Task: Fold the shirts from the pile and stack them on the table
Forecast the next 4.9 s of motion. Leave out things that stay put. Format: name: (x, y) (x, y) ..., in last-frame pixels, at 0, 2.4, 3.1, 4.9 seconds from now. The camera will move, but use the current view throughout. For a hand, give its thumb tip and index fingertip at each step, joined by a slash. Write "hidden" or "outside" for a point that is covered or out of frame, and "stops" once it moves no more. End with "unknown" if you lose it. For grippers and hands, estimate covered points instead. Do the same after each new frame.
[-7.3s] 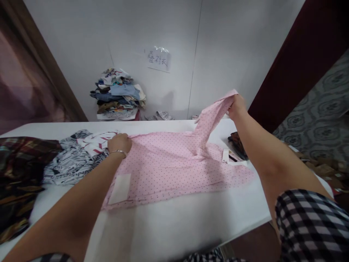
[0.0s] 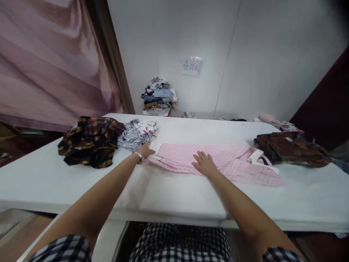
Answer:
pink polka-dot shirt: (215, 161) (214, 159) (196, 160) (204, 163)
left hand: (155, 152)/(152, 141) (188, 151)/(182, 152) unknown
right hand: (192, 162)/(193, 155) (214, 152)/(210, 150) (213, 154)/(210, 152) (212, 160)/(212, 150)

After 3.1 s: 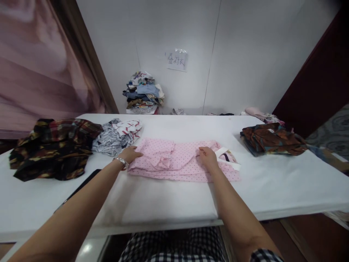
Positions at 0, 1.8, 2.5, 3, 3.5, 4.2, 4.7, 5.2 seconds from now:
pink polka-dot shirt: (183, 160) (191, 163) (190, 160) (190, 162) (189, 160) (195, 164) (195, 164) (186, 170)
right hand: (200, 153)/(197, 151) (199, 159)/(200, 148) (201, 149)/(197, 147) (203, 144)/(201, 144) (198, 142)/(196, 144) (183, 155)/(184, 148) (203, 177)/(205, 165) (205, 178)/(205, 168)

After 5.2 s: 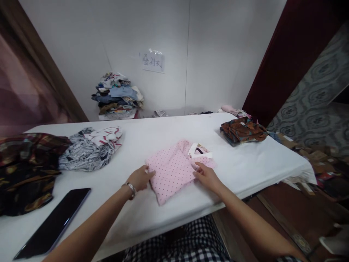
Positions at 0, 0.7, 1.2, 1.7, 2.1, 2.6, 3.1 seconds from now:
pink polka-dot shirt: (177, 170) (180, 171) (179, 124) (173, 170) (175, 170) (173, 171) (177, 171)
right hand: (195, 173)/(194, 164) (192, 170)/(199, 164) (198, 130)/(202, 117) (199, 182)/(194, 165) (193, 164)/(194, 153) (189, 165)/(188, 152) (179, 178)/(178, 166)

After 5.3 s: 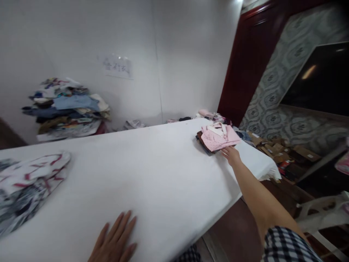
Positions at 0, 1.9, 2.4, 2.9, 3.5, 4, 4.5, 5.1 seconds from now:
white shirt with red stripes: (38, 171) (38, 171) (38, 171) (38, 171) (40, 180) (107, 171) (127, 172) (123, 170)
right hand: (224, 147)/(224, 146) (246, 163)/(254, 163) unknown

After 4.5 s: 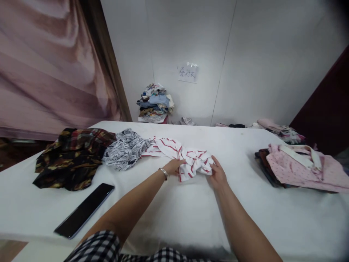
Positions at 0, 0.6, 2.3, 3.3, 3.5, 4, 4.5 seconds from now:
white shirt with red stripes: (183, 156) (181, 153) (196, 156) (209, 160) (207, 153) (192, 60) (199, 148)
left hand: (186, 160)/(183, 163) (213, 166)/(215, 163) (219, 204)/(220, 211) (163, 145)/(165, 150) unknown
right hand: (210, 164)/(212, 157) (209, 166)/(213, 156) (218, 179)/(217, 170) (261, 184)/(262, 188) (243, 149)/(244, 150) (300, 48)/(289, 52) (259, 142)/(260, 142)

